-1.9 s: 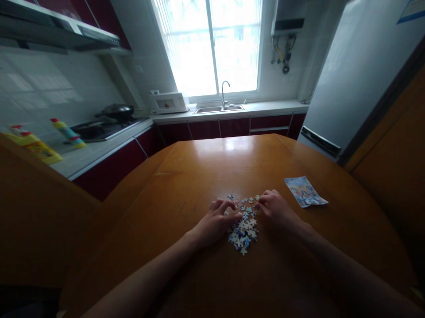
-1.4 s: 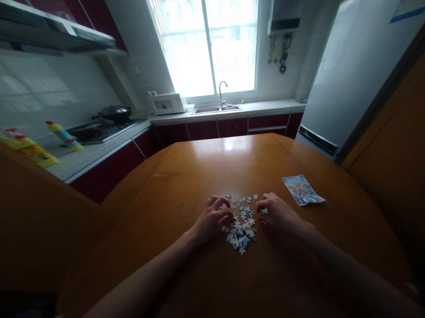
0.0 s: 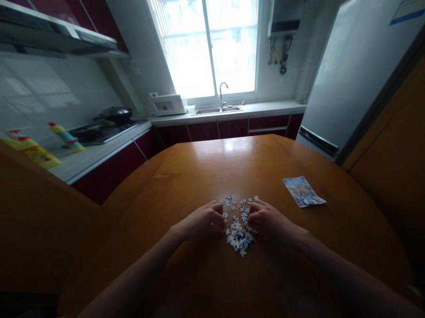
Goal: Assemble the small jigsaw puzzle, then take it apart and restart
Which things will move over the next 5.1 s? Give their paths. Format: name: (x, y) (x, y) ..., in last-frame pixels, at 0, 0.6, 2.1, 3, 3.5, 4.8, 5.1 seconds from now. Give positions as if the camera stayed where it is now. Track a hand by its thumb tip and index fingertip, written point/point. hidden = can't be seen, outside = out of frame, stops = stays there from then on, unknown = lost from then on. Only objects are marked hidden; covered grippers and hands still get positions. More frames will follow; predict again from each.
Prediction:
left hand: (228, 232)/(225, 231) (224, 228)/(222, 230) (241, 232)/(243, 231) (225, 212)/(223, 218) (229, 215)/(231, 216) (235, 250)/(237, 248) (219, 257)/(219, 262)
right hand: (250, 224)/(251, 231) (279, 230)/(278, 227) (252, 227)/(250, 232) (260, 215)/(261, 219) (259, 206)/(260, 212) (244, 240)/(245, 244) (250, 269)/(254, 272)

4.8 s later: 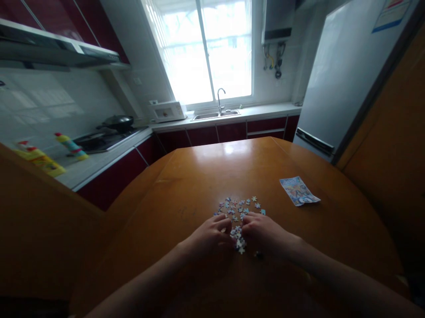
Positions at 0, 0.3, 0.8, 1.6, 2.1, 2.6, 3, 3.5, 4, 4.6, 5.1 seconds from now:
left hand: (235, 247)/(236, 246) (220, 255)/(219, 260) (230, 246)/(229, 245) (234, 251)/(235, 246) (241, 250)/(238, 255) (237, 239)/(241, 236) (239, 252)/(248, 244) (235, 259)/(244, 252) (224, 252)/(231, 249) (227, 240)/(236, 231) (222, 243)/(229, 240)
right hand: (243, 238)/(244, 242) (249, 265)/(252, 267) (237, 247)/(239, 247) (249, 242)/(247, 245) (260, 232)/(261, 240) (268, 240)/(265, 244) (271, 246)/(265, 246) (262, 243)/(262, 251) (246, 243)/(239, 243) (239, 250)/(237, 251) (235, 241)/(236, 247)

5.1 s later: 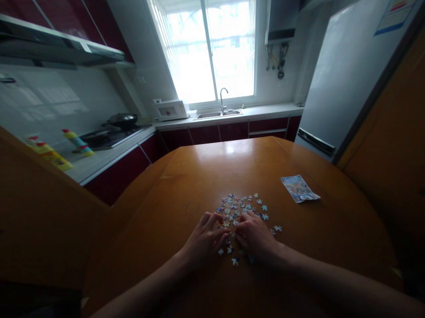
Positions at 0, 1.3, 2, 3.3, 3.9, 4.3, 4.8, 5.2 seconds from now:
pile of small jigsaw pieces: (236, 220) (240, 230) (241, 232) (245, 254) (237, 254) (239, 254) (239, 253) (243, 252)
left hand: (226, 235)/(232, 233) (232, 220)/(239, 204) (236, 225)/(240, 214) (233, 262)/(240, 226) (227, 233)/(235, 210) (220, 254)/(226, 219) (215, 249)/(222, 217) (209, 240)/(215, 212)
right hand: (237, 234)/(239, 240) (253, 231)/(249, 206) (251, 228)/(246, 211) (262, 260)/(256, 222) (251, 247)/(242, 216) (265, 268)/(257, 224) (264, 267)/(259, 220) (267, 240)/(263, 209)

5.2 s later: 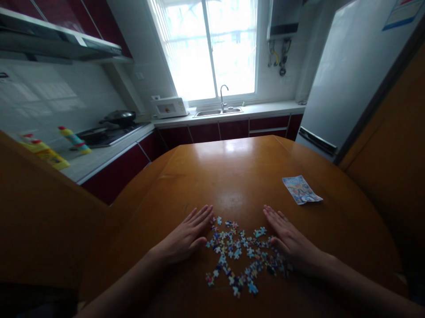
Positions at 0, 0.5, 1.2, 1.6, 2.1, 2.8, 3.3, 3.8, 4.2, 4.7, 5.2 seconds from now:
puzzle reference picture sheet: (301, 190) (301, 190) (301, 190) (301, 190) (301, 190) (301, 190) (276, 193) (273, 194) (271, 193) (298, 187) (298, 188)
right hand: (268, 243)/(264, 211) (277, 238)/(271, 209) (286, 254)/(273, 239) (290, 253)/(278, 232) (290, 262)/(276, 241) (293, 214)/(280, 204) (267, 203)/(260, 202) (286, 187)/(278, 178) (275, 188)/(271, 182) (292, 187)/(289, 184) (288, 189)/(285, 184)

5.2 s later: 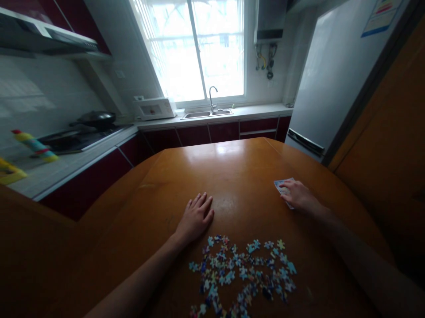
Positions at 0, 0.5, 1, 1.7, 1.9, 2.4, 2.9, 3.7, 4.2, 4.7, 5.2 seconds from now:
right hand: (281, 195)/(277, 189) (252, 213)/(246, 213) (250, 216)/(247, 219) (250, 216)/(247, 219) (250, 216)/(247, 219) (251, 216)/(247, 219) (253, 216)/(250, 217) (290, 246)/(289, 244) (293, 258)/(293, 250) (300, 243)/(294, 240) (272, 219)/(271, 221)

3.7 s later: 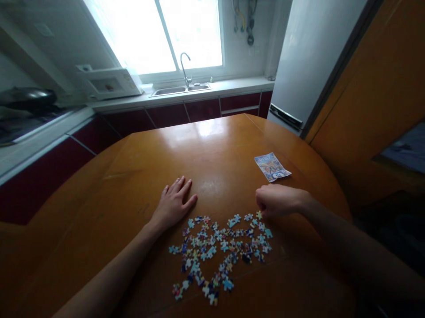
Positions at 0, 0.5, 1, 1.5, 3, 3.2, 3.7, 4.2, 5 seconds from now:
right hand: (267, 216)/(266, 215) (269, 226)/(270, 219) (276, 212)/(271, 210) (251, 195)/(250, 197) (235, 213)/(236, 218) (236, 220)/(237, 222) (231, 210)/(231, 212) (232, 201)/(230, 204) (236, 202)/(244, 203)

